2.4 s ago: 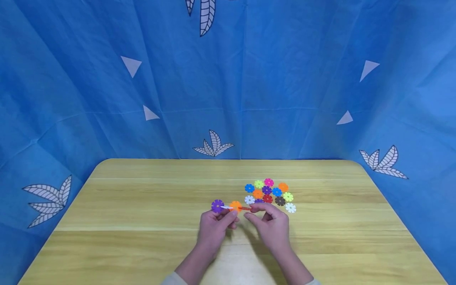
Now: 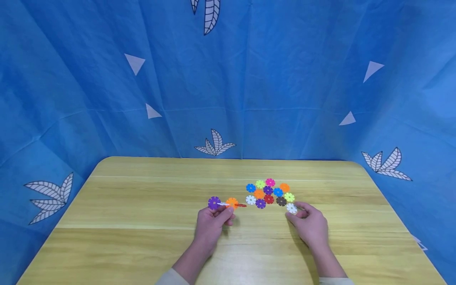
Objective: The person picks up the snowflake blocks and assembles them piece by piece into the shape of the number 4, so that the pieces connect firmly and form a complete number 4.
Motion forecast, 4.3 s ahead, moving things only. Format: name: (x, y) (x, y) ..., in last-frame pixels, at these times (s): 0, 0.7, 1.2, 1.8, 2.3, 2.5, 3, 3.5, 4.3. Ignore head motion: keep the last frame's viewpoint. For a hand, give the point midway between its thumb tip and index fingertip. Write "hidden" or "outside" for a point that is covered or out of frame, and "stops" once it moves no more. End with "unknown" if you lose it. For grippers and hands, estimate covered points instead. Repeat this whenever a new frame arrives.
white snowflake block: (291, 208) (292, 208) (292, 210) (290, 211) (287, 211) (286, 211) (281, 211) (275, 210) (263, 208)
right hand: (291, 208) (292, 207) (292, 210) (290, 210) (289, 212) (288, 212) (285, 211) (278, 212) (266, 210)

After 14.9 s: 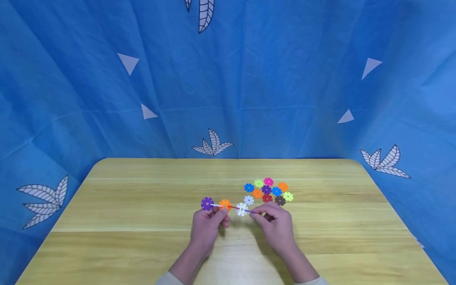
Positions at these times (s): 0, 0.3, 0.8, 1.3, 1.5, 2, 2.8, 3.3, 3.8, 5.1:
chain of connected snowflake blocks: (225, 205) (224, 205) (219, 207) (215, 203) stops
white snowflake block: (242, 209) (241, 208) (236, 209) (232, 206) stops
purple snowflake block: (252, 211) (251, 211) (245, 211) (240, 207) stops
right hand: (252, 213) (252, 212) (248, 212) (248, 206) (249, 204) (251, 200) (251, 204) (252, 207) stops

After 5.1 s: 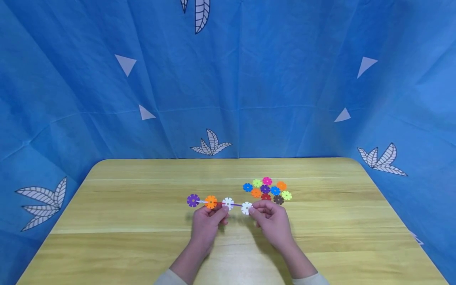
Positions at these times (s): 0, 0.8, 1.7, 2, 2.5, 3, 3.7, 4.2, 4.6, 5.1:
chain of connected snowflake blocks: (211, 202) (212, 204) (214, 205) (220, 202) (227, 199) (229, 203) (227, 203) (222, 195) stops
white snowflake block: (228, 203) (229, 206) (231, 205) (237, 202) (244, 200) (245, 202) (243, 196) (236, 186) (233, 183) (233, 182)
purple snowflake block: (237, 205) (237, 207) (240, 204) (245, 201) (252, 199) (254, 200) (251, 193) (243, 182) (239, 177) (238, 177)
white snowflake block: (247, 208) (246, 209) (248, 204) (254, 201) (261, 200) (261, 200) (258, 192) (250, 178) (246, 173) (245, 173)
left hand: (230, 206) (231, 208) (233, 208) (229, 207) (210, 201) (212, 206) stops
right hand: (251, 209) (250, 209) (250, 204) (256, 202) (262, 199) (264, 199) (262, 194) (269, 197) (274, 200) (277, 201)

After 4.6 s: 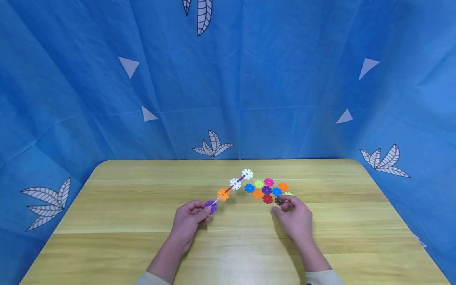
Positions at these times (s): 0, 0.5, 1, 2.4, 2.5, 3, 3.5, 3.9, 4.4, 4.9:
brown snowflake block: (280, 201) (279, 202) (280, 202) (278, 205) (277, 205) (273, 205) (260, 208) (248, 208) (235, 209) (229, 208)
right hand: (276, 201) (278, 202) (280, 203) (280, 208) (280, 208) (275, 208) (264, 211) (252, 211) (239, 211) (233, 209)

